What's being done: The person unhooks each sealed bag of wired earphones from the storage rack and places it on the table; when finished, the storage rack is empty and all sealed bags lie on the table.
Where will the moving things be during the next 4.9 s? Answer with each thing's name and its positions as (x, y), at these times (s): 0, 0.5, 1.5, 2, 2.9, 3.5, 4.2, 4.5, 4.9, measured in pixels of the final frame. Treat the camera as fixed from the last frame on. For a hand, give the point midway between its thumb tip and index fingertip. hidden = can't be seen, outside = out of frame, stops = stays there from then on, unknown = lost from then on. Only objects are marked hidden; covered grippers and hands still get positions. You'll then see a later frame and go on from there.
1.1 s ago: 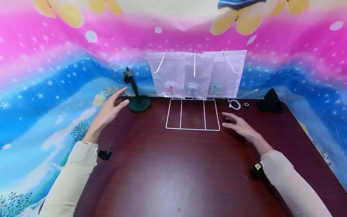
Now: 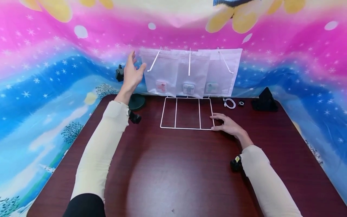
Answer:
sealed bag with pink earphones: (160, 73) (161, 73) (155, 87) (150, 99) (162, 122) (166, 123) (168, 126) (171, 126) (170, 130)
left hand: (137, 57) (140, 54) (135, 65) (130, 71) (141, 92) (147, 97) (148, 104) (150, 105) (151, 102)

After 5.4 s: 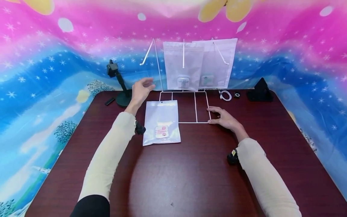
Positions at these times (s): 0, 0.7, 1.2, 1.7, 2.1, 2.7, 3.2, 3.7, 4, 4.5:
sealed bag with blue earphones: (183, 66) (183, 66) (182, 69) (180, 73) (179, 81) (178, 93) (162, 104) (133, 110) (118, 113) (114, 122)
left hand: (151, 82) (163, 63) (166, 59) (169, 58) (166, 62) (162, 70) (146, 82) (116, 86) (100, 88) (96, 97)

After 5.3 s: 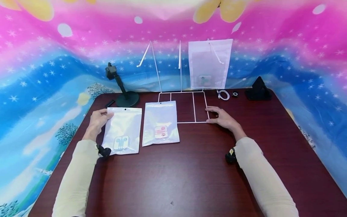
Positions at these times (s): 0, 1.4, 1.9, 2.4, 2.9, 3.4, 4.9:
left hand: (109, 111) (137, 94) (155, 101) (157, 104) stops

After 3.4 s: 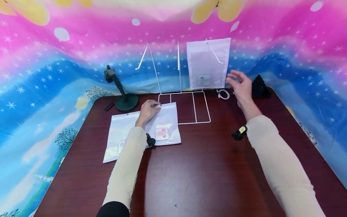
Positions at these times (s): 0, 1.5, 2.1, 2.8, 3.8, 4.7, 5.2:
sealed bag with green earphones: (208, 64) (208, 65) (207, 66) (208, 71) (222, 89) (212, 113) (208, 117)
right hand: (224, 75) (225, 50) (225, 53) (221, 54) (236, 63) (224, 89) (221, 96)

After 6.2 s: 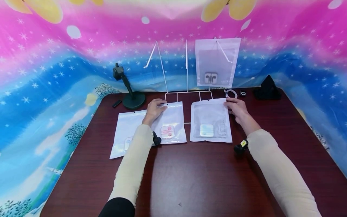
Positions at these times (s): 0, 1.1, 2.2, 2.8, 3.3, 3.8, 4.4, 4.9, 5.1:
sealed bag with black earphones: (217, 63) (217, 63) (215, 64) (219, 71) (226, 77) (227, 85) (230, 92) (251, 105) (261, 111)
right hand: (222, 100) (234, 85) (233, 51) (231, 53) (238, 56) (244, 61) (254, 68) (274, 81) (280, 88)

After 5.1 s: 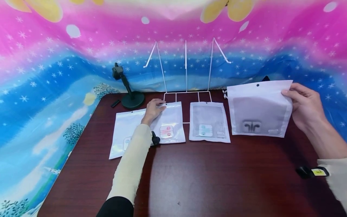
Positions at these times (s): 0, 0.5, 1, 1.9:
sealed bag with black earphones: (259, 109) (262, 119) (259, 123) (253, 123)
right hand: (278, 88) (276, 96) (269, 100) (264, 104)

